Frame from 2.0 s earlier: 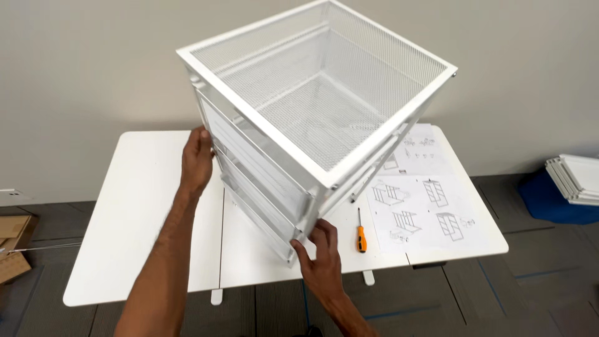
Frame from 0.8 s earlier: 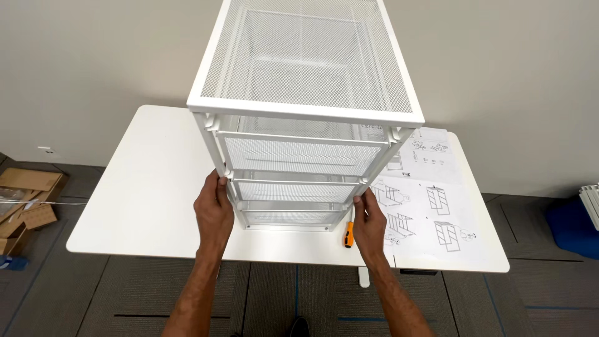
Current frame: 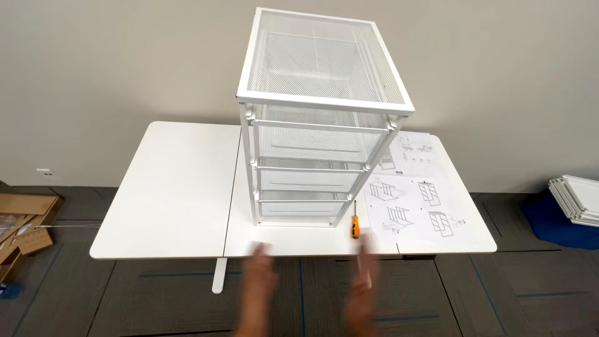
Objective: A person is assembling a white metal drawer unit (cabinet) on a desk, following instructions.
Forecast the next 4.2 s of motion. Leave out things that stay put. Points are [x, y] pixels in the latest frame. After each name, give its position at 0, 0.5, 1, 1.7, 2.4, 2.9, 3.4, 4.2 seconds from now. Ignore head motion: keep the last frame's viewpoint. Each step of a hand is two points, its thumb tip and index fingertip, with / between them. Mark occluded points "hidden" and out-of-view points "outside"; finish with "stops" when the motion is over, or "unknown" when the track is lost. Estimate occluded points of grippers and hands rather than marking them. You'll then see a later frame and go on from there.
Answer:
white mesh drawer: [316, 105] [316, 105] [316, 105] [318, 144] [321, 170] [387, 236] [432, 283] [430, 193]
left hand: [268, 271]/[268, 248] [278, 289]/[280, 284] [258, 163]/[241, 147] [235, 168]/[241, 172] [240, 181]/[245, 165] unknown
right hand: [361, 269]/[366, 239] [344, 282]/[346, 267] [371, 170]/[382, 153] [394, 177]/[389, 169] [419, 178]/[385, 167] unknown

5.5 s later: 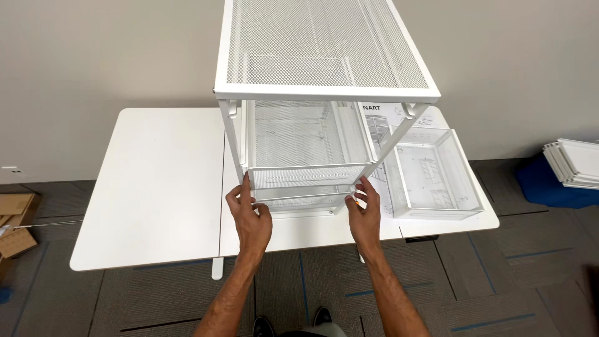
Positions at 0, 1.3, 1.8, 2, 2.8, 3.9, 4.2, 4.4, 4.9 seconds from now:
white mesh drawer: [304, 131] [322, 280] [409, 310] [439, 293] [461, 161] [449, 157] [449, 158] [453, 157] [456, 156]
left hand: [259, 209]/[248, 178] [244, 277]/[248, 252] [324, 285]/[334, 269] [370, 276]/[371, 253] [431, 180]/[412, 151] [419, 171]/[405, 151] [426, 167]/[406, 149] [421, 171]/[406, 150] [434, 171]/[410, 155]
right hand: [348, 200]/[362, 180] [393, 249]/[374, 236] [472, 260]/[452, 248] [502, 262]/[481, 251] [513, 189]/[508, 181] [503, 189]/[488, 182] [502, 189]/[487, 183] [499, 189]/[493, 180] [507, 188]/[500, 181]

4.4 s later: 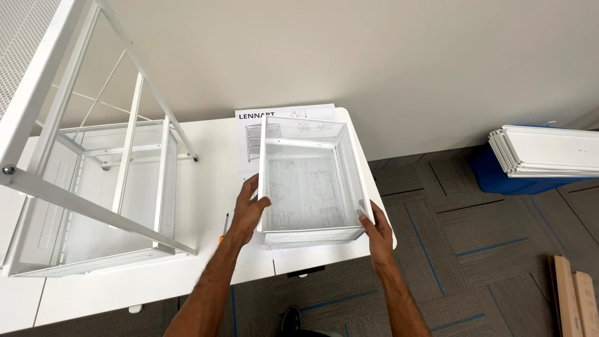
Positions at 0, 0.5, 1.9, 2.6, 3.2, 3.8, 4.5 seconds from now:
white mesh drawer: [103, 197] [103, 197] [103, 197] [110, 207] [89, 275] outside [276, 331]
left hand: [267, 202]/[258, 175] [278, 202]/[263, 181] [81, 309]/[67, 296] [66, 306]/[64, 275] outside/[48, 303] outside outside/[191, 333]
right hand: [363, 215]/[366, 201] [372, 213]/[374, 201] [178, 291]/[194, 263] [173, 277]/[194, 248] [144, 302]/[179, 265] outside outside/[371, 324]

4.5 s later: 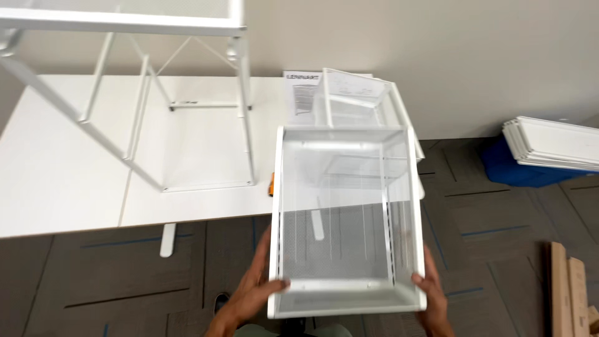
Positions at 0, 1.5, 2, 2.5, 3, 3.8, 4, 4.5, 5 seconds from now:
white mesh drawer: [346, 223] [380, 98] [383, 99] [381, 98] [382, 94] [384, 96] [385, 95] [381, 94] [380, 98]
left hand: [286, 282]/[269, 226] [350, 113]/[326, 98] [355, 112]/[330, 97] [352, 117]/[329, 99] [353, 119]/[337, 92] [347, 121]/[334, 99] [346, 120]/[332, 98] [342, 118]/[328, 94] [351, 109]/[331, 91]
right hand: [415, 276]/[412, 239] [448, 129]/[432, 123] [451, 127]/[434, 121] [457, 125]/[429, 120] [445, 126]/[432, 119] [455, 113]/[438, 105] [452, 117]/[438, 107] [446, 122]/[434, 111] [445, 120]/[435, 113]

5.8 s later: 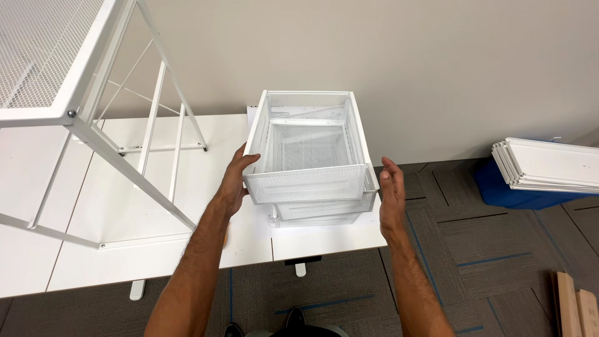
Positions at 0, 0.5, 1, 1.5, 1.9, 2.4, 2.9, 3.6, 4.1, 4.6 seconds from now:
white mesh drawer: [308, 148] [318, 147] [320, 149] [313, 148] [303, 144] [306, 142] [325, 140] [332, 143] [328, 141] [322, 140]
left hand: [261, 152]/[251, 140] [272, 163]/[265, 137] [284, 165]/[260, 150] [276, 158]/[256, 149] [253, 159]/[240, 151] [247, 161]/[242, 146] [274, 172]/[265, 154] [284, 176]/[273, 161] [289, 172]/[274, 165] [277, 165]/[266, 158]
right hand: [384, 170]/[384, 156] [367, 190]/[375, 181] [396, 183]/[388, 175] [400, 175]/[391, 166] [377, 175]/[376, 168] [367, 179]/[369, 171] [371, 193]/[373, 183] [422, 185]/[414, 171] [410, 169]/[412, 156] [393, 170]/[390, 158]

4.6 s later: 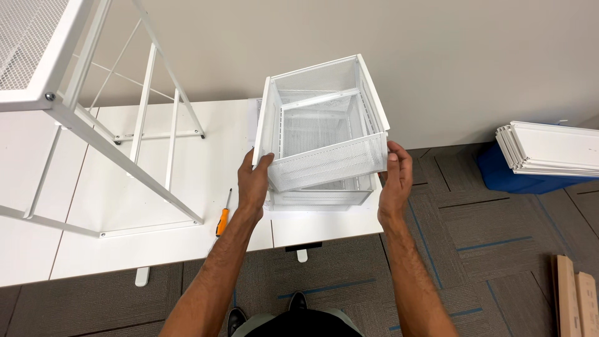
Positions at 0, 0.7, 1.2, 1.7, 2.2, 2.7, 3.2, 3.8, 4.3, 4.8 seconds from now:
white mesh drawer: [320, 124] [316, 130] [308, 127] [303, 127] [323, 133] [324, 135] [328, 104] [319, 123] [311, 120] [306, 116]
left hand: [274, 151]/[263, 144] [262, 154]/[257, 132] [265, 145]/[245, 134] [249, 139]/[237, 138] [285, 153]/[264, 152] [277, 171]/[269, 157] [278, 157]/[273, 140] [269, 170]/[262, 163] [268, 163]/[253, 155] [263, 160]/[249, 153]
right hand: [393, 155]/[391, 143] [387, 166]/[376, 161] [385, 160]/[379, 155] [368, 169]/[368, 170] [379, 181]/[372, 179] [404, 162]/[384, 159] [380, 151]/[390, 127] [370, 149]/[378, 136] [362, 133]/[369, 127] [351, 124]/[361, 117]

